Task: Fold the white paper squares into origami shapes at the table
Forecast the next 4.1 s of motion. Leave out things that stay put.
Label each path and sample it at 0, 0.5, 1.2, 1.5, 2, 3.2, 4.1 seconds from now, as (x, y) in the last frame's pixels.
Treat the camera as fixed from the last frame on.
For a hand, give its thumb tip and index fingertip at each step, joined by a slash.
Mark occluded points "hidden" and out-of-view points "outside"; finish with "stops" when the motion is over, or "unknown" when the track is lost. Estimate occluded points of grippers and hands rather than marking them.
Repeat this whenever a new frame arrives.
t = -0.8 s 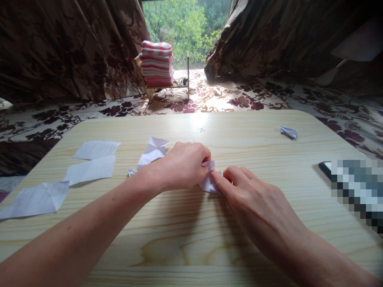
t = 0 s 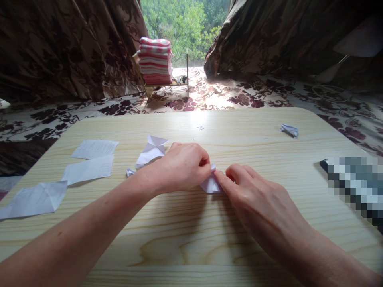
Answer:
partly folded white origami paper: (211, 179) (216, 165) hidden hidden hidden (196, 166) (198, 168)
left hand: (207, 167)/(206, 180) (209, 156)/(213, 163) unknown
right hand: (233, 189)/(217, 179) (224, 171)/(219, 165) unknown

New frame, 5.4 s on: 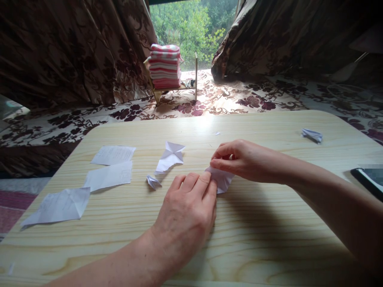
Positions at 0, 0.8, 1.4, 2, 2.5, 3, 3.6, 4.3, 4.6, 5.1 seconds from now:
right hand: (213, 165)/(217, 174) (217, 169)/(225, 178) (216, 168)/(223, 177) (219, 166)/(220, 170) (222, 172)/(220, 179) (223, 172)/(220, 178) (229, 176)/(219, 183) (227, 176)/(213, 180) (227, 177)/(215, 182) (242, 188)/(224, 180)

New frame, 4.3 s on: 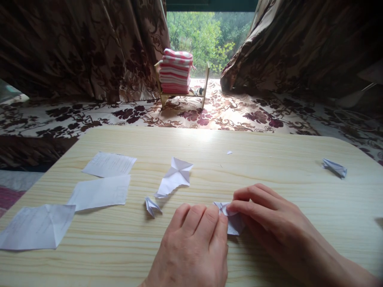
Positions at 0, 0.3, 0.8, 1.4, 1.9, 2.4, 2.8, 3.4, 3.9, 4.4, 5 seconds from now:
partly folded white origami paper: (230, 218) (230, 218) (229, 217) (235, 212) (313, 200) outside (353, 196) (361, 178) (359, 170) (340, 178) (346, 168)
left hand: (217, 234)/(226, 217) (218, 233)/(227, 209) (218, 233)/(231, 209) (223, 221)/(225, 199) (314, 195)/(308, 205) outside (364, 176)/(333, 182) (360, 159)/(336, 181) (368, 187)/(348, 196) (352, 163)/(335, 169) (380, 183)/(344, 181)
right hand: (243, 210)/(227, 214) (243, 212)/(229, 217) (261, 229)/(239, 216) (257, 203)/(250, 204) (366, 187)/(327, 182) outside/(338, 179) outside/(323, 190) (370, 199)/(332, 214) (371, 190)/(344, 205) (348, 195)/(327, 211) (353, 191)/(341, 209)

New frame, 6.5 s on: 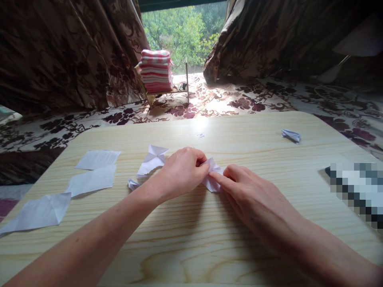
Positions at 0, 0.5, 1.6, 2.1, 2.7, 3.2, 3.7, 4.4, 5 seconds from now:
right hand: (227, 189)/(214, 187) (228, 187)/(223, 190) (228, 187)/(228, 190) (228, 187)/(229, 191) (228, 187)/(229, 191) (227, 185)/(229, 190) (227, 186)/(228, 190) (234, 178)/(230, 166) (229, 194)/(223, 181)

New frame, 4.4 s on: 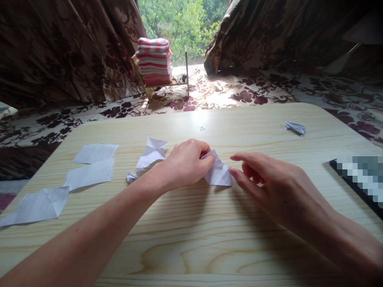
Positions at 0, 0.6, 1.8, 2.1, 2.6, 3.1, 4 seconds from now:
right hand: (235, 171)/(231, 159) (230, 187)/(224, 174) (231, 182)/(228, 174) stops

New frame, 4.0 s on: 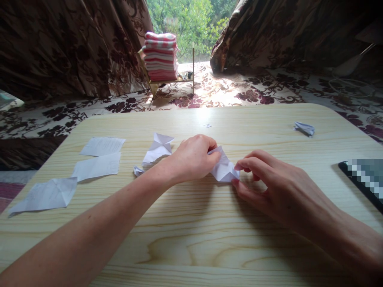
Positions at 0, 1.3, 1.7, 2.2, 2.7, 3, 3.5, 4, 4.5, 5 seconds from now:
partly folded white origami paper: (223, 167) (234, 171) (234, 171) (232, 171) (227, 170) (220, 172) (217, 173) (215, 171) stops
left hand: (218, 154)/(212, 164) (227, 166)/(222, 174) (229, 169)/(222, 175) (230, 168)/(223, 176) (222, 164)/(221, 170) (213, 162)/(218, 171) (216, 162)/(217, 171) (210, 163)/(211, 169) stops
right hand: (238, 180)/(235, 172) (254, 166)/(247, 166) (257, 161)/(247, 163) (254, 166)/(244, 166) (254, 170)/(242, 171) (242, 180)/(228, 175) (234, 183)/(225, 182) (230, 185)/(218, 178) (230, 185)/(216, 174) (233, 188)/(224, 181)

